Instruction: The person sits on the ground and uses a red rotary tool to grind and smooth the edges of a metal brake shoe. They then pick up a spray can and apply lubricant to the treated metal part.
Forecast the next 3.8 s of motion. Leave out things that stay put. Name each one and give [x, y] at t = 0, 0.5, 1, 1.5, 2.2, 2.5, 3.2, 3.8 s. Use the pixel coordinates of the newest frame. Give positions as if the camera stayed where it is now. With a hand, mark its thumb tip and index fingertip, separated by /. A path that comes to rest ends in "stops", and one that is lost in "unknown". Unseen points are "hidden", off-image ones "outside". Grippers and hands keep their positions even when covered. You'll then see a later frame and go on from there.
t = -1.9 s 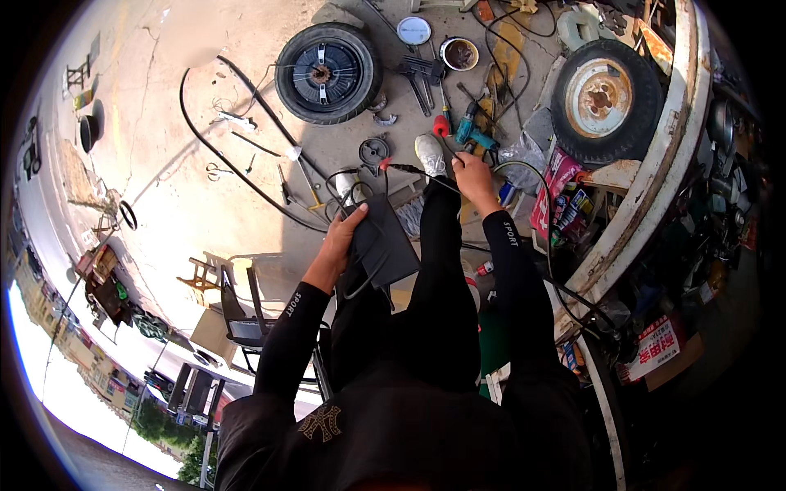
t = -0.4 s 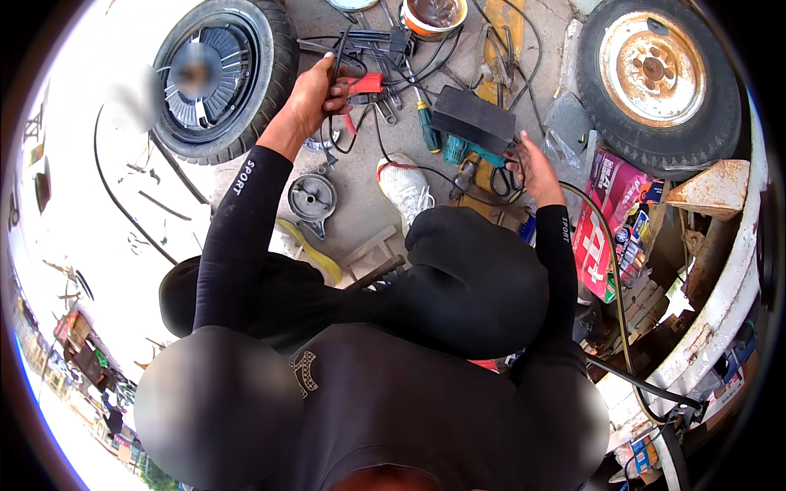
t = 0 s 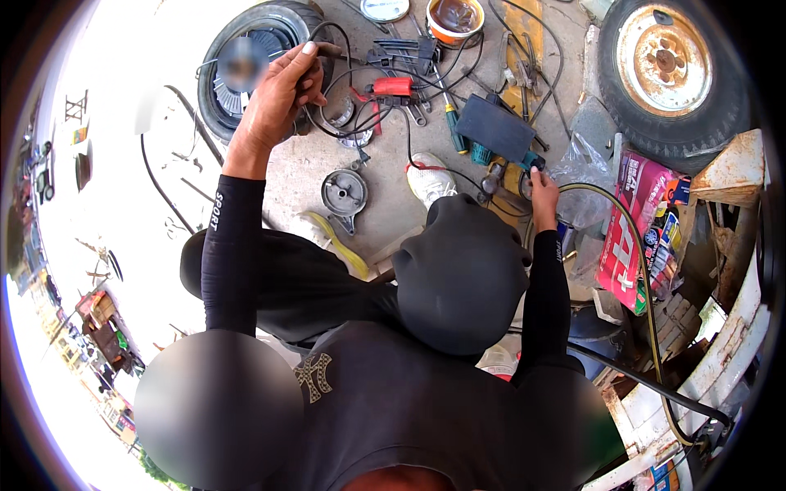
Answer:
black power adapter box with cord: [495, 128] [501, 134] [501, 134] [501, 134] [501, 134] [501, 134] [539, 180] [476, 175]
left hand: [313, 44]/[340, 57] [266, 27]/[312, 7] outside [290, 83]/[316, 80] [315, 88]/[313, 100] [357, 73]/[338, 61] [482, 146]/[516, 122] [459, 152]/[455, 150]
right hand: [534, 166]/[528, 175] [527, 163]/[527, 170] [424, 111]/[424, 106] [395, 119]/[395, 112] [436, 103]/[435, 96] [533, 107]/[531, 113] [708, 215]/[701, 177] [749, 254]/[745, 240]

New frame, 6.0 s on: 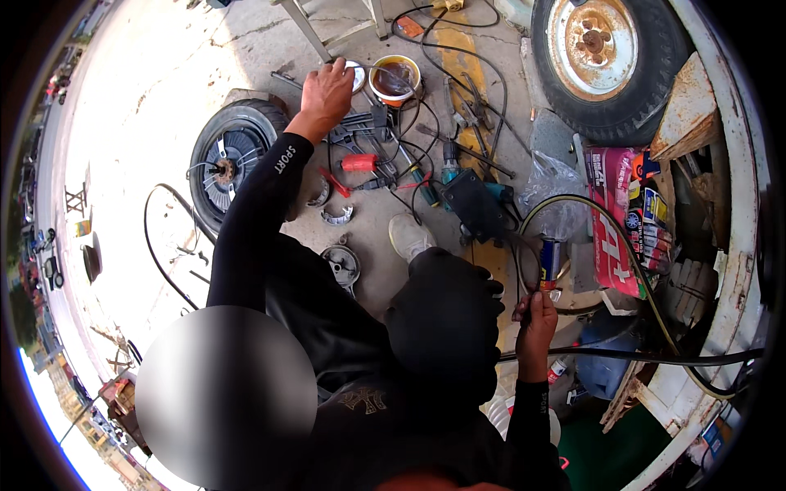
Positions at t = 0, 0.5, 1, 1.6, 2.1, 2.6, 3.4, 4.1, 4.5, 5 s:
white round lid: [354, 77] [354, 77] [354, 77] [343, 80] [341, 74] [398, 77] [392, 55] [389, 42] stops
orange grease tub: [394, 81] [394, 81] [394, 81] [394, 81] [394, 81] [399, 85] [392, 67] [392, 56] stops
left hand: [344, 88]/[343, 78] [447, 196]/[465, 198] [342, 168]/[339, 157] [340, 184]/[342, 177] [339, 186]/[340, 178] [344, 182]/[346, 174] [345, 177]/[347, 169] [399, 195]/[398, 179] [412, 256]/[415, 243] [348, 191]/[354, 168]
right hand: [536, 290]/[524, 282] [453, 241]/[447, 232] [367, 149]/[363, 138] [334, 94]/[355, 59] [337, 95]/[355, 46] [389, 101]/[407, 58] [384, 75]/[396, 40] [386, 165]/[397, 151] [537, 249]/[525, 236] [650, 163]/[662, 158]

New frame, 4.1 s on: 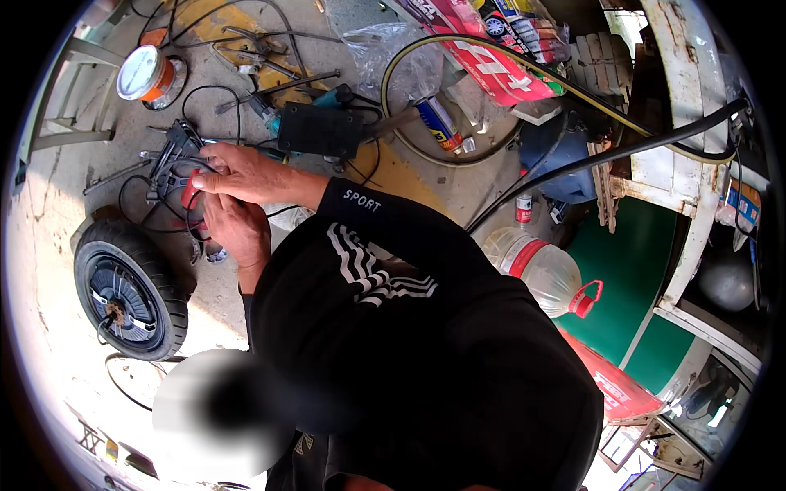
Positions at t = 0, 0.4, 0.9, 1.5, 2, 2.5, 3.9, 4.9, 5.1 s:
yellow cube power socket: outside outside outside outside outside outside [170, 52] [279, 16] [288, 11]
left hand: [241, 190]/[228, 179] [302, 227]/[295, 214] [199, 230]/[187, 207] [173, 264]/[132, 254] [176, 252]/[141, 252] [171, 251]/[133, 247] [160, 55]/[169, 37] [164, 272]/[165, 268] [249, 307]/[249, 312]
right hand: [198, 183]/[204, 157] [409, 124]/[387, 121] outside [190, 19]/[189, 8] [200, 1]/outside outside [208, 25]/[215, 15] [267, 15]/outside [197, 153]/[184, 145]

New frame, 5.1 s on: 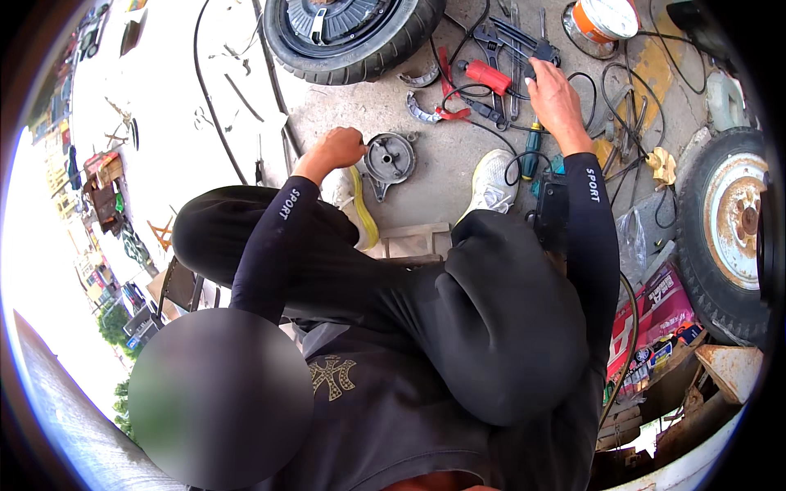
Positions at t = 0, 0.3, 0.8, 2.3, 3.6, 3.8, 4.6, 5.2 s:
red rotary tool: [488, 77] [486, 76] [533, 66] [364, 332] [342, 160] [339, 170] [332, 185] [357, 165]
curved metal brake shoe: [420, 79] [420, 79] [429, 82] [204, 171] [312, 140] [314, 140] [311, 137] [308, 134]
left hand: [365, 149]/[357, 147] [396, 161]/[395, 152] [427, 100]/[422, 80] [257, 175]/[338, 93] [371, 155]/[366, 102] [372, 151]/[367, 97] [364, 149]/[359, 99] [354, 152]/[354, 104]
right hand: [530, 81]/[535, 63] [488, 81]/[499, 68] [522, 86]/[533, 76] [491, 257]/[447, 153] [381, 156]/[404, 83] [379, 166]/[393, 94] [365, 173]/[384, 102] [364, 178]/[384, 112]

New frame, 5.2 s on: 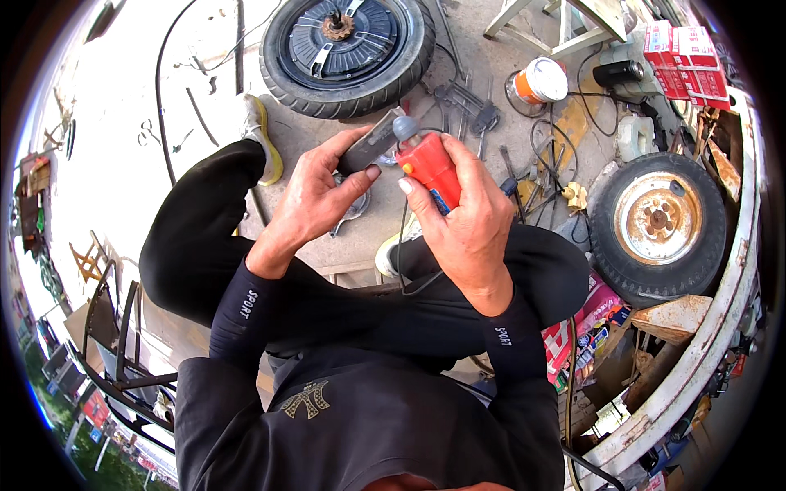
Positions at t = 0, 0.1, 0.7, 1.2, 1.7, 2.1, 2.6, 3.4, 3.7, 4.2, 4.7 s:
red rotary tool: [431, 171] [399, 189] [434, 171] [430, 178] [412, 181] [425, 166] [416, 174] [434, 163] [433, 167] [422, 178] [427, 174]
right hand: [398, 190]/[436, 140] [385, 196]/[421, 146] [396, 190]/[435, 141] [400, 190]/[439, 140] [394, 191]/[430, 139] [398, 177]/[435, 131] [396, 177]/[434, 131] [403, 177]/[441, 130] stops

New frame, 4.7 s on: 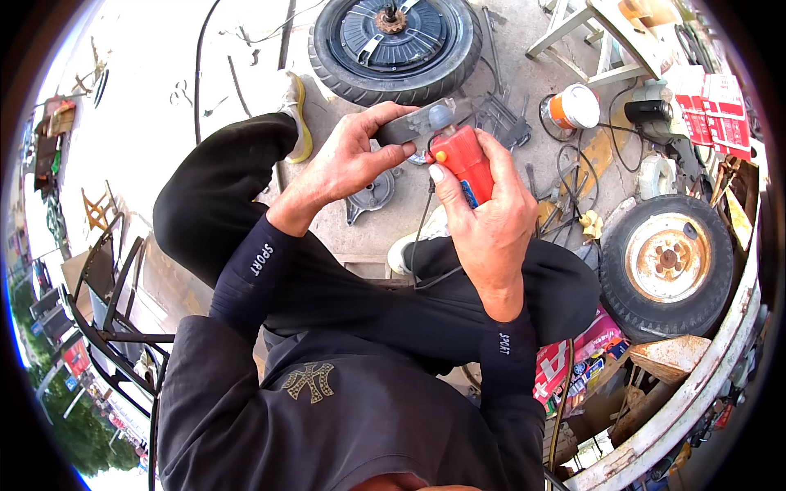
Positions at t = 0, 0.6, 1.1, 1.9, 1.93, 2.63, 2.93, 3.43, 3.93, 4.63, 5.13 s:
left hand: [415, 147]/[423, 114] [426, 158]/[430, 124] [426, 157]/[431, 122] [427, 157]/[432, 120] [427, 157]/[433, 120] [422, 159]/[431, 119] [423, 162]/[433, 121] [423, 157]/[433, 117] [418, 160]/[432, 120] [412, 150]/[429, 114] [390, 148]/[421, 118]

